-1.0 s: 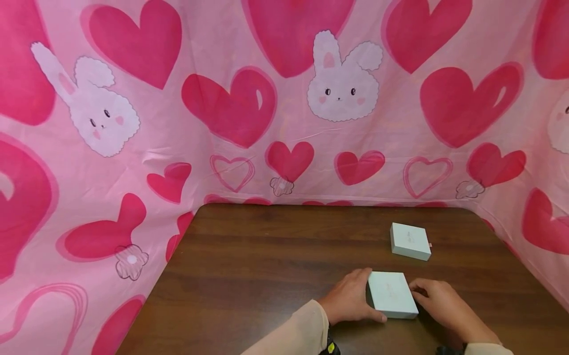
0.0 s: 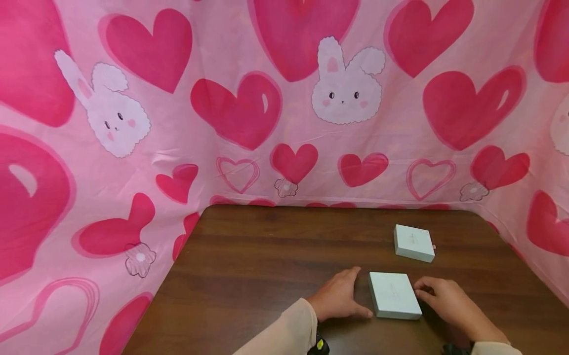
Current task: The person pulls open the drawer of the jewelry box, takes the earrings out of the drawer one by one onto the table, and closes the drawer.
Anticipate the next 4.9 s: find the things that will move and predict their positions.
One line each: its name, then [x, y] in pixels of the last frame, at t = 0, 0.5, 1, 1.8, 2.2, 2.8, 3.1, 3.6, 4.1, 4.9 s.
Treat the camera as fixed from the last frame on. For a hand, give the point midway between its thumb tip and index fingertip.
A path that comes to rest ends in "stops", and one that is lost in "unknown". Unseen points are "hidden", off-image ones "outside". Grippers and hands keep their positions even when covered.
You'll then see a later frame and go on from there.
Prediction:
small pale mint jewelry box with sliding drawer: [414, 243] [414, 243] [414, 243] [414, 243] [414, 243] [414, 243] [414, 243] [413, 243] [414, 243] [393, 240]
left hand: [369, 293] [364, 295] [354, 292] [340, 298] [338, 298] [333, 295] [328, 290] [328, 275] [351, 255] [368, 244]
right hand: [418, 296] [423, 293] [426, 288] [432, 275] [435, 267] [436, 257] [435, 249] [432, 240] [431, 244] [408, 241]

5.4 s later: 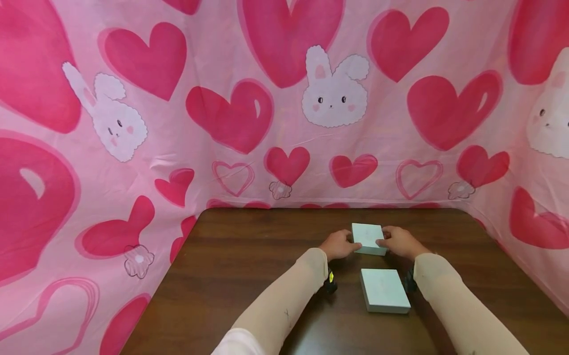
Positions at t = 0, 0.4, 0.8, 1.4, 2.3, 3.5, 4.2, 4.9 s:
small pale mint jewelry box with sliding drawer: [369, 239] [365, 240] [359, 240] [345, 241] [328, 246] [306, 255] [297, 261] [291, 271]
left hand: [360, 242] [356, 244] [349, 243] [335, 245] [318, 250] [296, 261] [287, 269] [279, 277]
right hand: [382, 240] [377, 243] [373, 247] [359, 250] [342, 255] [320, 268] [311, 274] [305, 285]

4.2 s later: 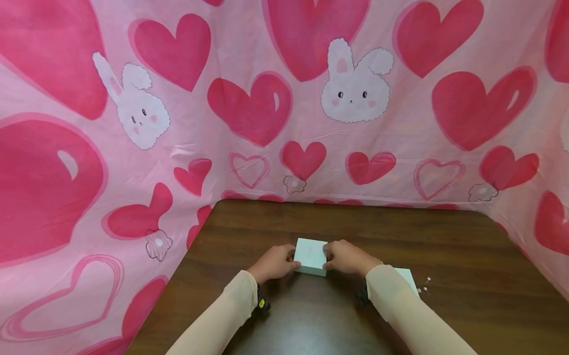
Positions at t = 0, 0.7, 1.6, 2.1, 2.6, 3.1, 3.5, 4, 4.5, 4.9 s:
small pale mint jewelry box with sliding drawer: [310, 255] [304, 265] [297, 273] stops
left hand: [300, 263] [292, 270] [283, 281] [283, 275] [287, 272] [287, 275] stops
right hand: [324, 269] [317, 279] [309, 286] [323, 271] [316, 277] [315, 280] stops

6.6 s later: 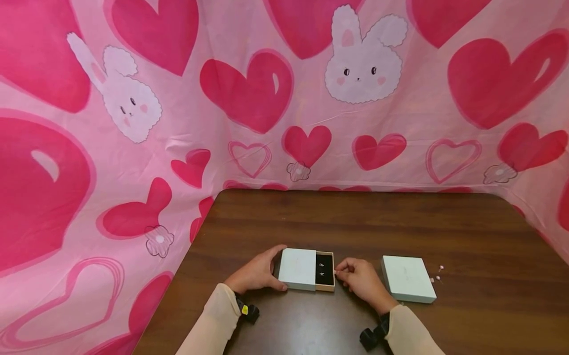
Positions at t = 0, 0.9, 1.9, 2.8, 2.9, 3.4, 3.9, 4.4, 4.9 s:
right hand: [337, 276] [339, 273] [336, 264] [325, 263] [324, 263] [322, 265] [320, 267] stops

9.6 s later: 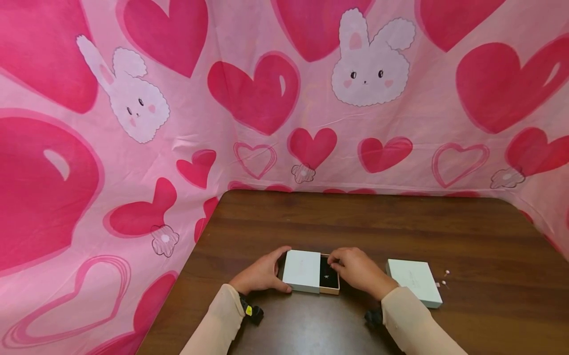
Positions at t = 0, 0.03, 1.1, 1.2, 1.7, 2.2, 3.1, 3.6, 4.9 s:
small silver stud earring: [330, 264] [330, 264] [337, 262] [338, 263] [341, 263] [343, 266] hidden hidden hidden
right hand: [330, 269] [331, 269] [338, 267] [339, 267] [342, 267] [344, 268] [346, 270] stops

